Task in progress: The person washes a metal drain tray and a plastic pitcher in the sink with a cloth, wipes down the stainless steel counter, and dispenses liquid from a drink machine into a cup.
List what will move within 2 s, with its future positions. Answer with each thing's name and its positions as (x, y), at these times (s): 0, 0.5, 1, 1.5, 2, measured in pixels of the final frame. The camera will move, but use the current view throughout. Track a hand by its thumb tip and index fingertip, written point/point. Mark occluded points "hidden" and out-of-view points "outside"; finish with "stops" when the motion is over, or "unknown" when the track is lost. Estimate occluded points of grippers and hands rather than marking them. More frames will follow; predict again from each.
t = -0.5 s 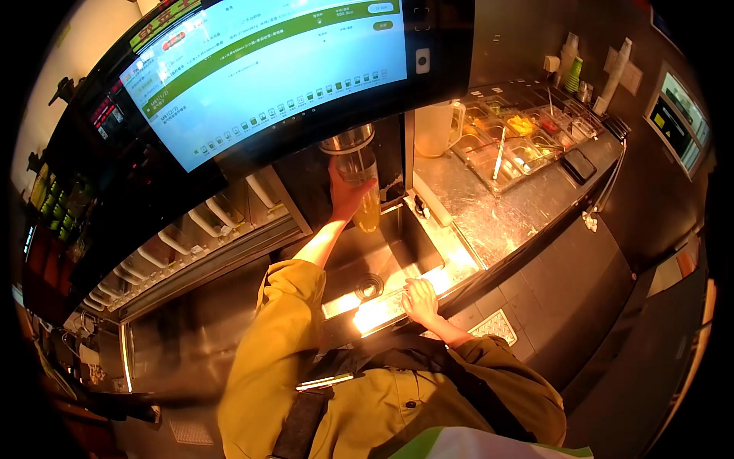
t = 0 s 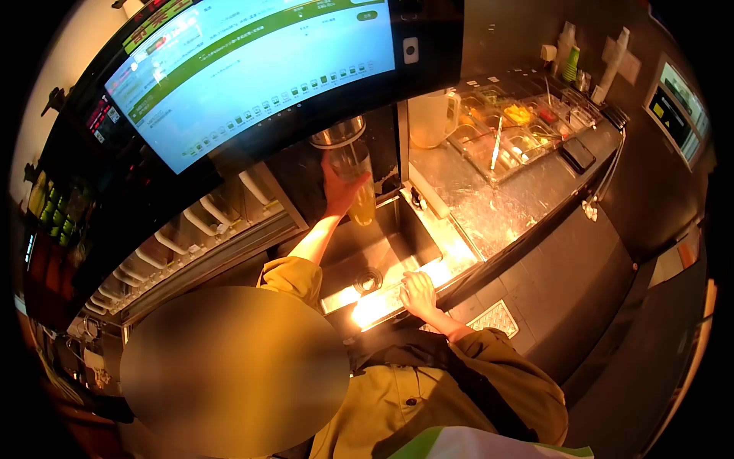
clear plastic shaker cup with yellow drink: (354, 181) (357, 181) (333, 194) (174, 339) (146, 380)
left hand: (367, 174)/(327, 148) (369, 173)/(330, 149) (338, 191)/(291, 177) (174, 336)/(148, 348) (149, 374)/(133, 386)
right hand: (404, 288)/(405, 281) (406, 288)/(408, 283) (395, 286)/(397, 277) (274, 321)/(276, 320) (252, 329)/(234, 312)

